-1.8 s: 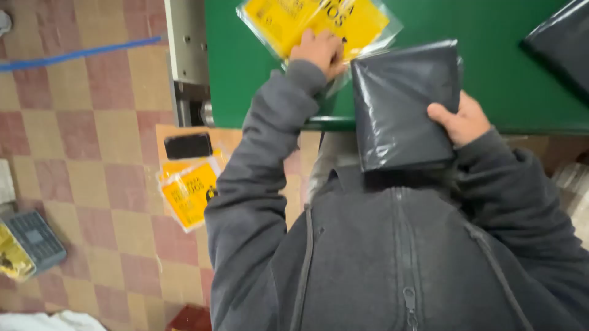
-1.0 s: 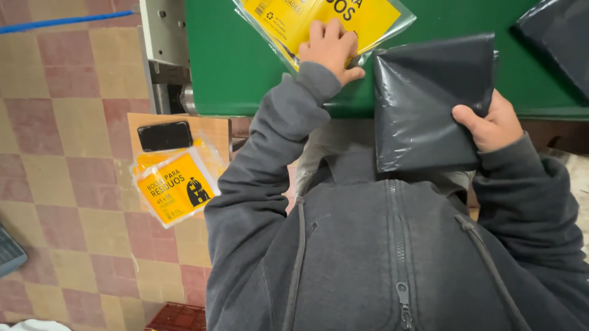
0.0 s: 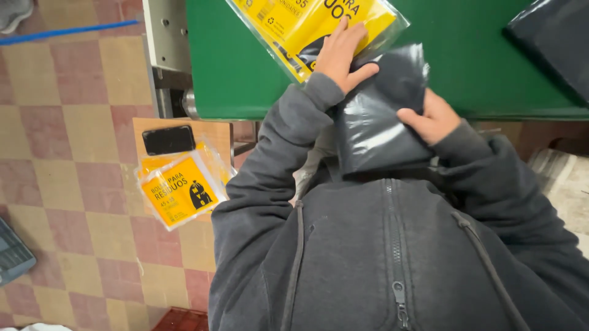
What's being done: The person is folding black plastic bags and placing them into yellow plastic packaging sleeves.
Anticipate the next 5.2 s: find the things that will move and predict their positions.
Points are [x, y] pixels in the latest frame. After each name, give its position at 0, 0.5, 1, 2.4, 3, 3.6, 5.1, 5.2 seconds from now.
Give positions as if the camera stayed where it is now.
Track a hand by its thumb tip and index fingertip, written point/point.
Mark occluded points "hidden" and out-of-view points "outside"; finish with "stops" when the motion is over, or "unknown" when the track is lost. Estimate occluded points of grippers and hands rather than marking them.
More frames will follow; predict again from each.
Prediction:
folded black plastic bags: [382, 112] [376, 103] [386, 63] [503, 183] [559, 262] outside hidden hidden
yellow packaging sleeve: [341, 28] [339, 17] outside hidden [489, 195] [517, 261] outside outside
folded black plastic bags: [554, 44] [554, 44] [554, 44] [554, 44] [554, 44] [554, 44] [443, 97] [410, 98]
yellow packaging sleeve: [267, 26] [267, 26] [267, 26] [267, 26] [267, 26] [267, 26] [305, 29] [302, 25]
left hand: [373, 63]/[363, 29] [373, 42]/[375, 31] [351, 31]/outside [394, 161]/[412, 106] [455, 202]/[477, 198] outside [320, 69]/[313, 58] [320, 62]/[315, 55]
right hand: [401, 111]/[398, 84] [386, 91]/[387, 76] [391, 37]/[391, 8] outside outside outside [483, 97]/[479, 85] [445, 95]/[441, 85]

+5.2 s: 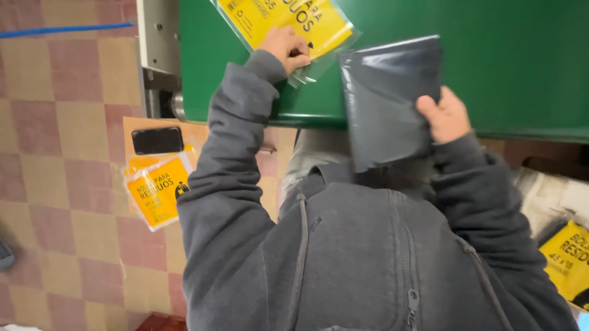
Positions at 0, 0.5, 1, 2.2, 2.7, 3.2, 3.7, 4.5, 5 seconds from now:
yellow packaging sleeve: [569, 262] [569, 262] [569, 262] [569, 262] [569, 262] [569, 262] [569, 262] [569, 262] [538, 251]
folded black plastic bags: [392, 103] [327, 109] [340, 98] [561, 204] [495, 263] outside outside [556, 314] hidden
yellow packaging sleeve: [285, 23] [286, 22] [287, 14] [529, 261] [479, 295] outside outside outside [517, 308]
left hand: [306, 63]/[301, 56] [324, 62]/[316, 35] [327, 63]/[326, 54] [496, 182]/[527, 180] [477, 285]/[498, 274] [588, 290]/outside outside outside outside
right hand: [421, 98]/[418, 89] [343, 100]/[344, 79] [347, 71]/[359, 41] [588, 261]/outside [528, 278]/[548, 265] outside outside [524, 326]/[520, 318] [544, 330]/[540, 327]

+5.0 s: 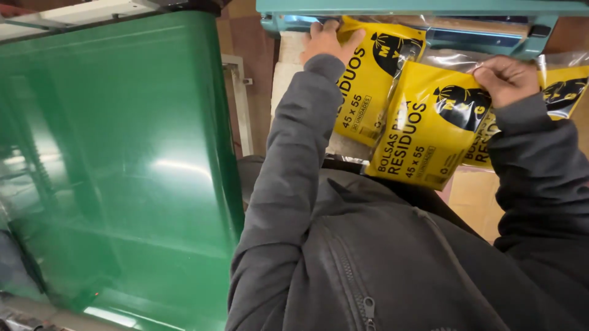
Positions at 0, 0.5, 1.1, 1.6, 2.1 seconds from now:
yellow packaging sleeve: [373, 81] [363, 97] [376, 90] [342, 81] [342, 81]
yellow packaging sleeve: [431, 124] [428, 127] [453, 121] [427, 86] [427, 86]
left hand: [363, 35]/[337, 18] [359, 39]/[359, 37] [359, 10]/[354, 10] [331, 45]/[306, 25] [377, 97]/[366, 50]
right hand: [479, 70]/[474, 74] [480, 76]/[474, 81] [523, 70]/[516, 75] [441, 81]/[450, 54] [376, 111]/[389, 63]

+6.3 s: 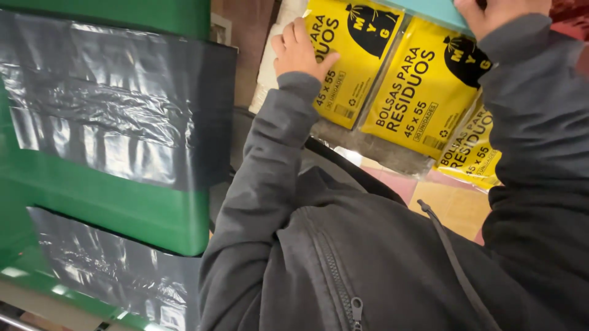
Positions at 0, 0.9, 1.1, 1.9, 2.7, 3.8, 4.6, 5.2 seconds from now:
yellow packaging sleeve: [350, 57] [352, 72] [345, 80] [298, 112] hidden hidden hidden hidden
yellow packaging sleeve: [425, 90] [427, 95] [434, 82] [338, 106] hidden hidden hidden hidden
stack of black plastic bags: [115, 101] [115, 101] [115, 101] [115, 101] [115, 101] [123, 115] [134, 72] [145, 107]
left hand: [336, 53]/[299, 15] [326, 67]/[313, 59] [320, 77]/[309, 67] [313, 110]/[296, 88] [201, 186]/[185, 177] [171, 210]/[157, 202] [103, 167]/[113, 168] [121, 180]/[125, 184]
right hand: [470, 9]/[477, 0] [444, 91]/[482, 78] [456, 80]/[477, 66] [362, 96]/[377, 72] outside [137, 30]/[133, 13] [71, 4]/outside [153, 60]/[135, 69]

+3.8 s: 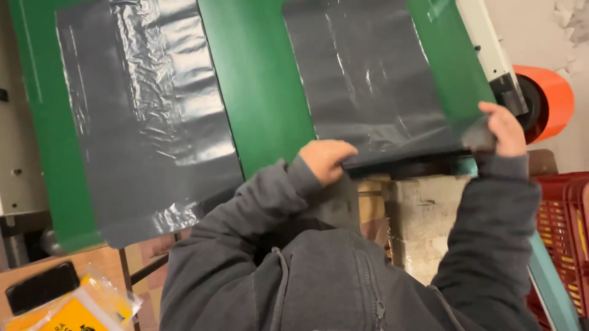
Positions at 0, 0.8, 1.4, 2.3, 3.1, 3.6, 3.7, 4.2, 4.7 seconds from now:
stack of black plastic bags: [373, 87] [360, 71] [374, 99] [386, 111] [375, 114] stops
stack of black plastic bags: [149, 115] [149, 115] [149, 115] [149, 115] [149, 115] [196, 154] [202, 135] [221, 104] [213, 118]
left hand: [340, 160]/[353, 148] [314, 73]/[308, 79] [303, 90]/[296, 93] [361, 145]/[363, 141] [259, 207]/[234, 164] [134, 255]/[126, 229] [121, 219]/[124, 204] [133, 126]/[136, 130] [139, 137]/[141, 148]
right hand: [491, 116]/[482, 105] [392, 22]/[417, 4] [444, 114]/[432, 102] [373, 163]/[367, 145] [281, 198]/[269, 171] [255, 181]/[249, 178] [262, 144]/[259, 139] [216, 42]/[217, 9] [203, 65]/[195, 51]

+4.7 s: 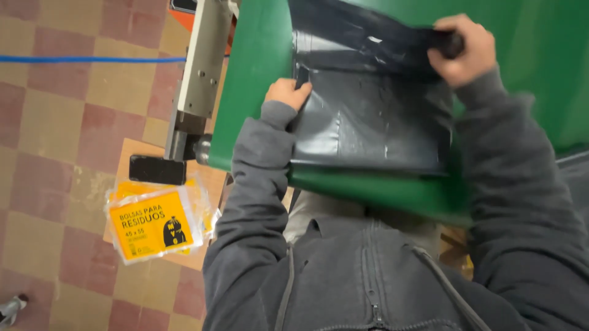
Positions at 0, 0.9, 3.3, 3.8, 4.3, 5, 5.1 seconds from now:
stack of black plastic bags: [373, 97] [369, 131] [401, 121] [414, 143] [443, 187] [406, 170] [405, 168]
yellow packaging sleeve: [153, 225] [153, 225] [153, 216] [138, 197] [397, 103] [402, 97] [406, 100]
left hand: [310, 86]/[299, 95] [322, 192]/[323, 148] [192, 205]/[186, 208] [172, 193]/[178, 191] [411, 143]/[404, 139] [435, 140]/[441, 130] [435, 140]/[443, 129]
right hand: [433, 56]/[440, 38] [387, 152]/[404, 121] unknown

